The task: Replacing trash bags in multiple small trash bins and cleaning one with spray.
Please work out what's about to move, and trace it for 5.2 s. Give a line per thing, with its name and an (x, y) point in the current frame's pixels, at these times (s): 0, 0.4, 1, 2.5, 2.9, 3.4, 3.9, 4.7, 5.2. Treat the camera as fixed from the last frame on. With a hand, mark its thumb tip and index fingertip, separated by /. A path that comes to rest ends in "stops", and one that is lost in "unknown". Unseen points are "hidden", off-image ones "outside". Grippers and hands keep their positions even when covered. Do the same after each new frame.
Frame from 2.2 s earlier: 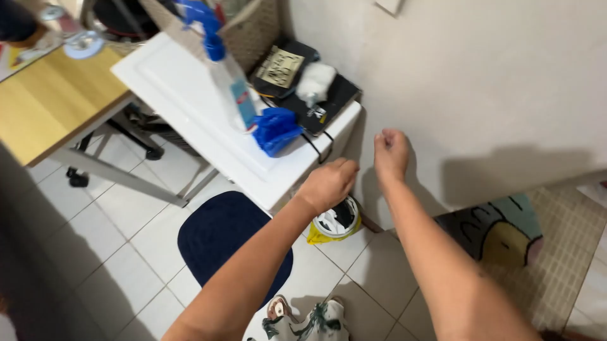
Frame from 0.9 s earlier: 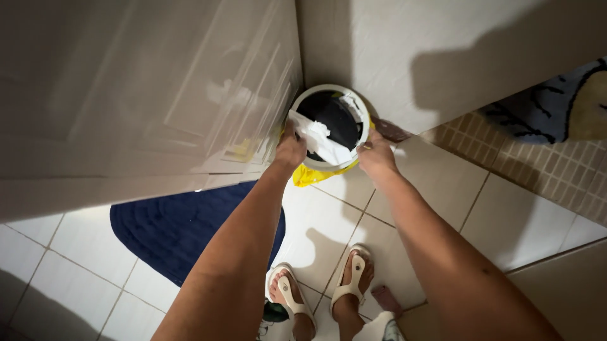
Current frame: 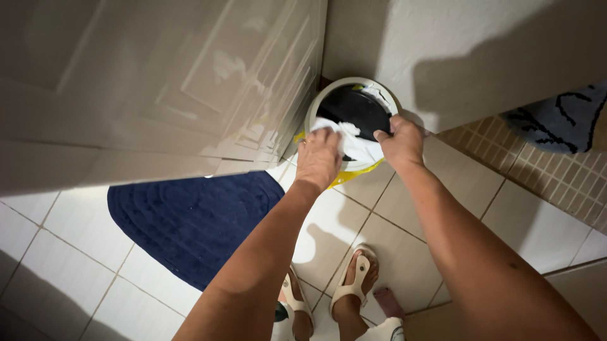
round black swing lid with white rim: (354, 121) (355, 123) (354, 122) (351, 126) (349, 127) (351, 127) (352, 124) (358, 131) (366, 132)
left hand: (338, 157)/(340, 133) (344, 159)/(328, 158) (352, 158)/(343, 147) (335, 178)/(344, 163) (335, 179)/(340, 161) (339, 173)/(337, 171) (313, 133)/(302, 103) (325, 145)/(310, 122) (328, 142)/(309, 115)
right hand: (375, 132)/(387, 128) (377, 132)/(387, 134) (382, 126)/(388, 121) (382, 124)/(392, 123) (373, 126)/(386, 118) (377, 128)/(392, 117) (376, 128)/(393, 119) (375, 163)/(392, 145) (385, 163)/(393, 149)

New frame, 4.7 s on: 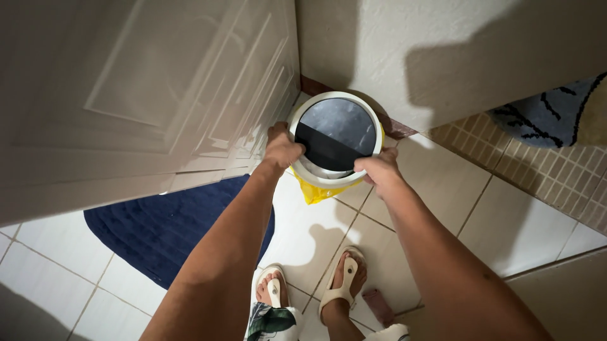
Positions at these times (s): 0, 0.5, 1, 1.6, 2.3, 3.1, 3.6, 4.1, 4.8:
round black swing lid with white rim: (336, 135) (354, 147) hidden (267, 318) (248, 245) (222, 322) stops
yellow and teal plastic trash bag: (320, 191) (320, 191) (320, 191) (320, 191) (320, 191) (291, 242) outside (296, 257) (288, 278)
small black trash bin: (335, 144) (335, 146) (335, 146) (335, 146) (335, 146) (335, 146) (331, 181) (328, 183) (320, 189)
crumpled white tissue: hidden hidden hidden (321, 168) (321, 168) (321, 168) (318, 183) (311, 181) (309, 181)
left hand: (304, 150)/(288, 126) (305, 148)/(285, 119) (297, 199)/(292, 155) (250, 233)/(244, 207) (231, 224)/(232, 203) (313, 200)/(300, 182) (284, 187)/(281, 186) (281, 172)/(270, 167) (274, 179)/(282, 147)
right hand: (357, 167)/(374, 147) (365, 168)/(374, 152) (372, 220)/(387, 196) (318, 254)/(332, 222) (324, 226)/(329, 215) (335, 205)/(333, 197) (325, 244)/(323, 240) (384, 174)/(368, 180) (378, 169)/(380, 159)

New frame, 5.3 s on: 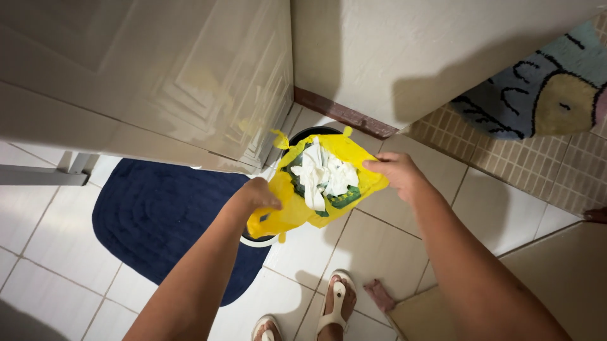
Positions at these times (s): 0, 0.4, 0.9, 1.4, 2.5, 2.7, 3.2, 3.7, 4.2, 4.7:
yellow and teal plastic trash bag: (319, 182) (320, 171) (325, 165) (319, 178) (315, 172) (316, 161) (318, 171) (314, 174) (312, 174) (305, 173)
left hand: (282, 207)/(267, 193) (274, 176)/(273, 161) (314, 166)/(310, 154) (316, 146)/(321, 145) (307, 168)/(305, 161) (312, 156)/(313, 162) (320, 169)/(309, 168) (287, 185)/(275, 186) (281, 187)/(277, 186) (276, 178)/(277, 175)
right hand: (369, 157)/(369, 155) (375, 145)/(377, 141) (311, 197)/(322, 173) (332, 181)/(334, 170) (326, 151)/(326, 149) (316, 175)/(319, 183) (338, 164)/(339, 160) (371, 170)/(372, 170) (379, 170)/(378, 167) (327, 190)/(325, 168)

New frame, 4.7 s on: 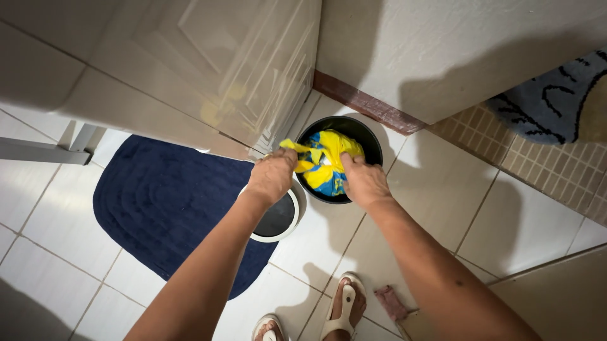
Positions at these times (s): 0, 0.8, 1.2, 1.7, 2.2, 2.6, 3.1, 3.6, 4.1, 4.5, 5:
yellow and teal plastic trash bag: (327, 163) (595, 134) (536, 152) (479, 143) (482, 162) stops
left hand: (291, 168)/(292, 165) (449, 96)/(443, 56) (432, 148)/(434, 122) (429, 190)/(433, 175) (382, 168)/(378, 171) (285, 197)/(280, 200) (334, 185)/(313, 154) unknown
right hand: (347, 185)/(346, 160) (557, 132)/(553, 120) (541, 157)/(549, 143) (485, 152)/(494, 121) (467, 153)/(468, 153) (397, 205)/(399, 205) (434, 117)/(433, 113) unknown

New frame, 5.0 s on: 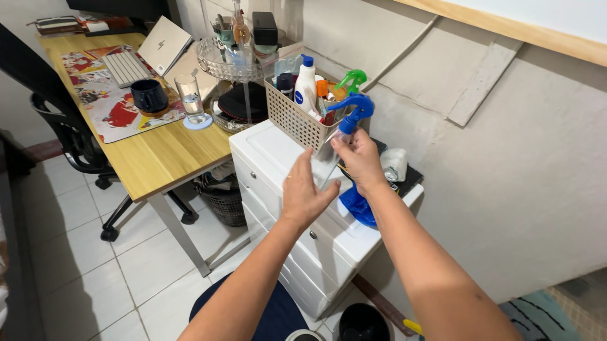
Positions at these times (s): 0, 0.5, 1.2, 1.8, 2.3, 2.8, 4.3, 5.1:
clear spray bottle with blue trigger: (334, 152) (394, 260) (442, 333) outside outside outside (341, 186) (330, 159)
left hand: (338, 184)/(310, 150) (402, 285)/(390, 241) outside/(448, 304) (350, 324)/(354, 307) (337, 337)/(343, 328) (340, 333)/(348, 324) (352, 208)/(336, 185) (338, 188)/(319, 162)
right hand: (335, 141)/(337, 132) (407, 228)/(401, 193) (437, 299)/(450, 283) outside outside outside (343, 186)/(350, 165) (350, 195)/(351, 179)

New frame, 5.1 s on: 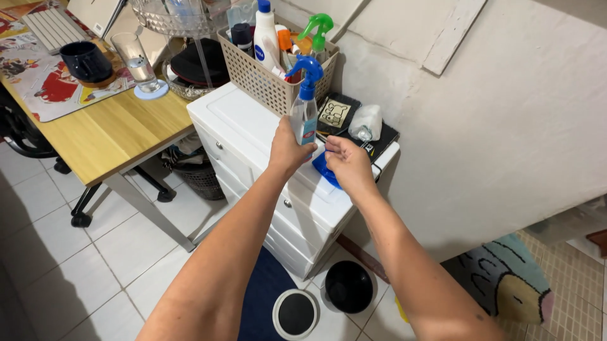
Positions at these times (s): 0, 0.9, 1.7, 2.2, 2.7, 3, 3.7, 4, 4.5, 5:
clear spray bottle with blue trigger: (303, 117) (307, 129) stops
blue plastic bag: (325, 167) (325, 167) (374, 199) (420, 248) (431, 259) (423, 281) (415, 271) (407, 270) (404, 275) (404, 277)
left hand: (315, 148)/(292, 121) (313, 194)/(307, 206) (365, 200)/(358, 206) (411, 241)/(397, 248) (434, 258)/(431, 247) (387, 237)/(388, 236) (416, 242)/(398, 235) (400, 258)/(395, 254) (339, 249)/(338, 243) (400, 284)/(400, 285)
right hand: (328, 154)/(328, 136) (348, 192)/(372, 160) (393, 206)/(383, 201) (450, 230)/(451, 226) (445, 243)/(436, 237) (477, 256)/(471, 254) (426, 267)/(421, 266) (429, 263)/(422, 257) (469, 262)/(469, 268) (413, 240)/(411, 237)

